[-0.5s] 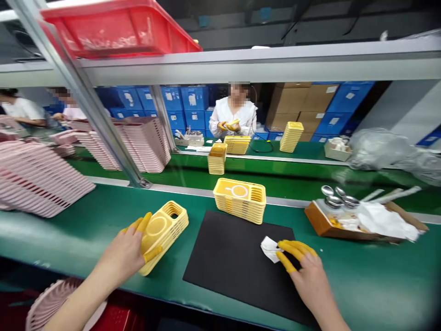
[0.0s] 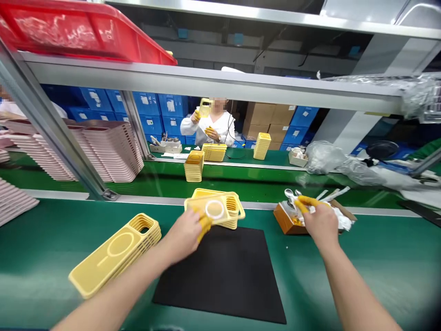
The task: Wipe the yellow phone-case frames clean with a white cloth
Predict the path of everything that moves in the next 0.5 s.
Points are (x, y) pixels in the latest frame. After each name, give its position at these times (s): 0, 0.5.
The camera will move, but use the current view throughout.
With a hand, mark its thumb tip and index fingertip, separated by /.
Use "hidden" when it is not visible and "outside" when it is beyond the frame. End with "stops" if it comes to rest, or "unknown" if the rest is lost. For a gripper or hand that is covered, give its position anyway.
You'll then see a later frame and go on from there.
yellow phone case with white ring: (209, 210) (224, 279)
left hand: (205, 229)/(212, 227) (198, 309)/(202, 264)

